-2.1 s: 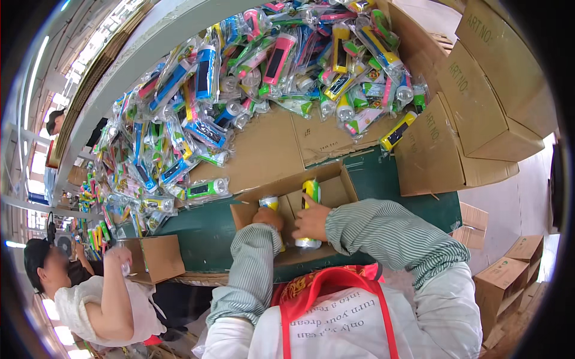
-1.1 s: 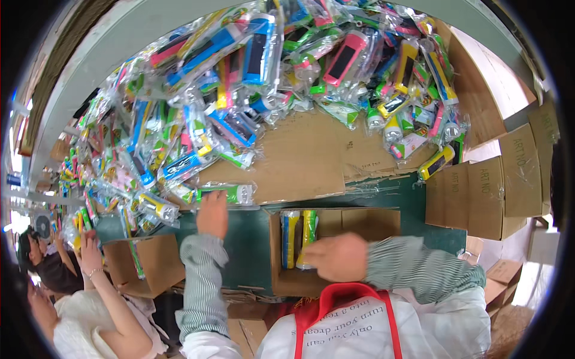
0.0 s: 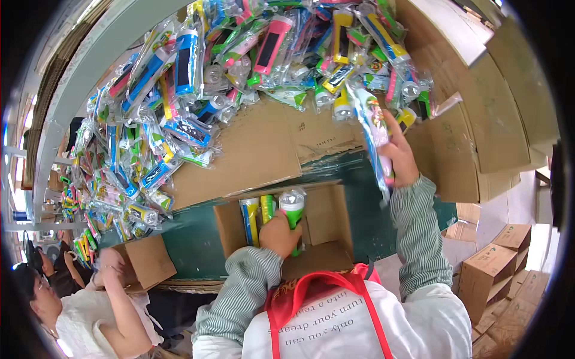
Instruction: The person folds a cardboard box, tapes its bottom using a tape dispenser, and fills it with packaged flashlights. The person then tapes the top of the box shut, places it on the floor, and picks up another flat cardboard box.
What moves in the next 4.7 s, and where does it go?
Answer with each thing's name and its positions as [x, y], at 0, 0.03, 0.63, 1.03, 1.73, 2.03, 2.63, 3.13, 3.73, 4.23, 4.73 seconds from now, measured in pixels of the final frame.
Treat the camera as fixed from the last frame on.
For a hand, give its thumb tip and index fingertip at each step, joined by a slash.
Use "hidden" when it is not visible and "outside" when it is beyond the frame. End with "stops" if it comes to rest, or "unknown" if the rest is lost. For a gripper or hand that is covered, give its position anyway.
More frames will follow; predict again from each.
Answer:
packaged green and pink flashlight: [292, 218] [292, 217] [287, 221] [285, 222] [275, 215] [272, 195] [284, 197] stops
packaged blue and pink flashlight: [375, 139] [373, 145] [302, 198] [298, 206] [306, 213] [301, 219] [299, 214] [300, 208] [301, 198] stops
packaged yellow and green flashlight: [404, 120] [404, 120] [404, 120] [404, 120] [404, 120] [404, 120] [391, 133] [320, 208] [314, 203] [330, 207] hidden
packaged yellow and green flashlight: [341, 105] [341, 105] [341, 105] [341, 105] [341, 105] [341, 105] [341, 105] [341, 105] [358, 123] [374, 143] [309, 223]
left hand: [297, 224]/[279, 216] [297, 223]/[279, 216] [292, 219]/[283, 220] [292, 223]/[285, 221] [275, 222]/[276, 219] [301, 217]/[305, 202] [298, 226]/[306, 212] [314, 222]/[314, 193] [337, 220]/[336, 215] [325, 224]/[335, 216] [330, 215]/[336, 203]
right hand: [374, 147]/[376, 120] [373, 154]/[373, 123] [311, 225]/[319, 208] [315, 219]/[303, 201] [308, 226]/[303, 226] [326, 215]/[318, 205] [384, 140]/[405, 128] [336, 223]/[327, 196] [335, 110]/[353, 97] [375, 157]/[375, 146] [323, 219]/[309, 210]

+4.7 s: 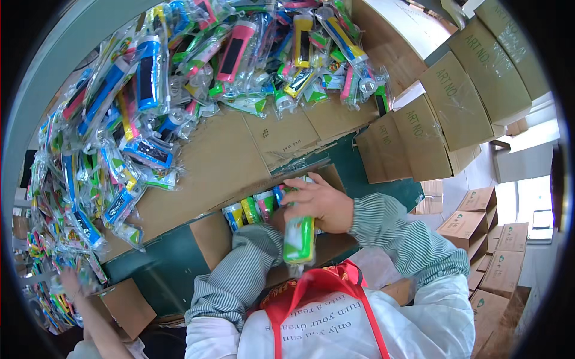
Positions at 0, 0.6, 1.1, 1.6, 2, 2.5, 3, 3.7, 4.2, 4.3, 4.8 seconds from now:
packaged yellow and green flashlight: [299, 229] [300, 213] [307, 197] [312, 196] [315, 206] stops
packaged blue and pink flashlight: [148, 153] [148, 153] [148, 153] [148, 153] [148, 153] [160, 156] [223, 255] [241, 242] stops
packaged green and pink flashlight: hidden hidden hidden hidden hidden hidden [298, 118] [262, 216] [263, 222] [254, 221] [260, 235]
left hand: [305, 216]/[308, 204] [292, 227]/[295, 215] [292, 212]/[291, 210] [292, 228]/[289, 227] [226, 198]/[225, 194] [153, 151]/[147, 153] [208, 249]/[207, 222] [250, 257]/[255, 252] [247, 267]/[253, 251] [246, 266]/[252, 251] [203, 233]/[209, 214]
right hand: [308, 222]/[293, 217] [309, 214]/[298, 201] [303, 220]/[314, 210] [305, 229]/[309, 228] [294, 195]/[301, 192] [271, 67]/[290, 66] [311, 126]/[306, 127] [283, 243]/[284, 223] [268, 245]/[279, 227] [262, 245]/[273, 230] [260, 242]/[274, 235]

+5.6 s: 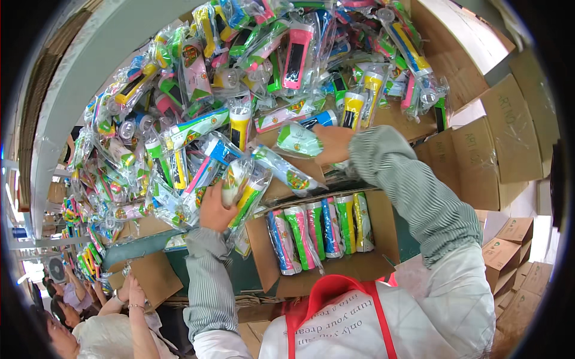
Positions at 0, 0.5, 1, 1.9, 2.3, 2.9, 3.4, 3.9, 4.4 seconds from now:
packaged pink flashlight: [234, 182] [270, 237] [288, 246] [331, 226] [330, 227] [331, 213] stops
packaged blue and green flashlight: [301, 140] [348, 238] [326, 240] [314, 223] stops
packaged yellow and pink flashlight: [351, 112] [351, 112] [351, 112] [350, 101] [384, 199] [358, 208] [366, 219] stops
packaged yellow and pink flashlight: [371, 97] [371, 97] [371, 97] [371, 97] [371, 97] [371, 97] [371, 97] [361, 107] [353, 206]
left hand: [231, 205]/[220, 180] [277, 241]/[270, 213] [298, 244]/[289, 231] [339, 231]/[317, 230] [337, 246]/[332, 223] [348, 233]/[349, 216] [356, 239]/[348, 227] [355, 236]/[349, 228] [341, 246]/[344, 231]
right hand: [326, 161]/[322, 138] [342, 250]/[331, 228] [319, 247]/[327, 235] [329, 119]/[339, 105] [382, 211]/[366, 179] [359, 234]/[355, 217] [371, 122]/[368, 114] [373, 120]/[380, 103] [352, 228]/[366, 217]

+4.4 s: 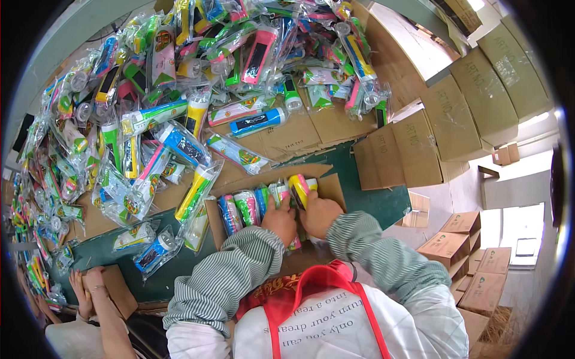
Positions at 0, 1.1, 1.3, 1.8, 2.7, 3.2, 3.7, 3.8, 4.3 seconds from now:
small cardboard box: [276, 217] [276, 217] [276, 217] [289, 219] [300, 221] [272, 222] [276, 219] [275, 219] [277, 227]
packaged pink flashlight: [281, 199] [285, 207] [287, 206] [300, 212] stops
left hand: [292, 234]/[293, 220] [299, 211]/[294, 203] [296, 214]/[294, 207] [313, 230]/[311, 217] [319, 228]/[320, 223] [229, 245]/[219, 244] [260, 272]/[249, 246] [253, 270]/[240, 245] [246, 246]/[217, 231]
right hand: [302, 214]/[314, 203] [295, 241]/[306, 213] [304, 238]/[310, 222] [340, 219]/[338, 202] [341, 218]/[335, 203] [312, 235]/[309, 221] [312, 252]/[308, 226] [307, 263]/[301, 230] [316, 222]/[319, 200]

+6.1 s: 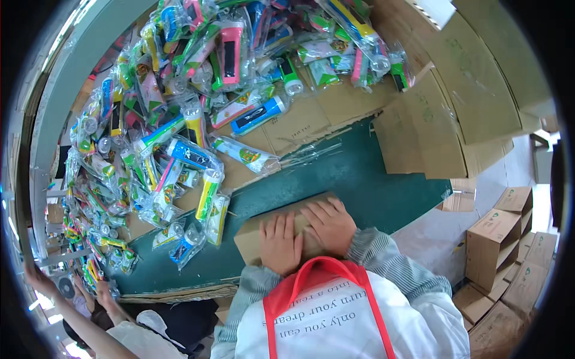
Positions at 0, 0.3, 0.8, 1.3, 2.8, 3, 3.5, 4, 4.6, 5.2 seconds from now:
small cardboard box: [290, 233] [286, 228] [298, 222] [298, 228] [296, 226] [296, 226] [296, 226] [296, 226] [300, 233] [298, 234]
red tape dispenser: hidden hidden hidden [279, 239] [294, 247] [286, 248] [278, 251] [276, 250] [284, 257] [369, 213]
left hand: [300, 227]/[288, 207] [296, 220]/[287, 200] [300, 215]/[292, 197] [297, 216]/[290, 200] [275, 249]/[276, 249] [248, 257]/[249, 259] [248, 250]/[250, 253] [244, 248]/[247, 242] [297, 203]/[298, 194] [299, 213]/[296, 200]
right hand: [309, 220]/[305, 202] [305, 206]/[300, 187] unknown

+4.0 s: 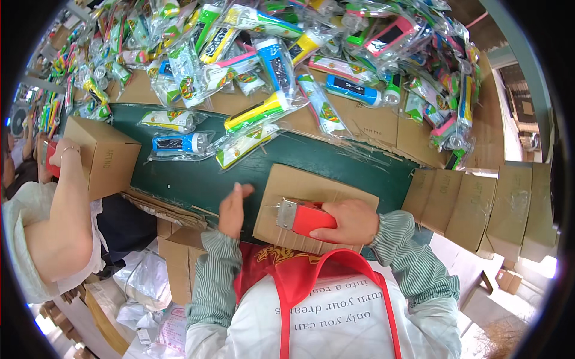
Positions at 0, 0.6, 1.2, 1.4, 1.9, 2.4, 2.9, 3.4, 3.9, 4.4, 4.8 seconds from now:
small cardboard box: [314, 210] [315, 215] [314, 215] [314, 210] [318, 213] [309, 204] [336, 220] [333, 220] [406, 308] [368, 292] [364, 265]
red tape dispenser: [305, 218] [306, 230] [380, 238] [377, 238] [377, 234] [458, 203] hidden hidden hidden hidden hidden
left hand: [248, 192]/[248, 189] [341, 190]/[337, 182] [334, 198]/[334, 185] [334, 219]/[336, 191] [348, 226]/[358, 206] [358, 250]/[351, 238] [317, 200]/[318, 171] [279, 204]/[276, 177] [383, 302]/[402, 276] [356, 284]/[357, 267] [345, 257]/[343, 248]
right hand: [314, 235]/[329, 219] [321, 246]/[330, 228] [386, 251]/[387, 242] [383, 251]/[384, 242] [380, 244]/[386, 234] [448, 221]/[465, 220] unknown

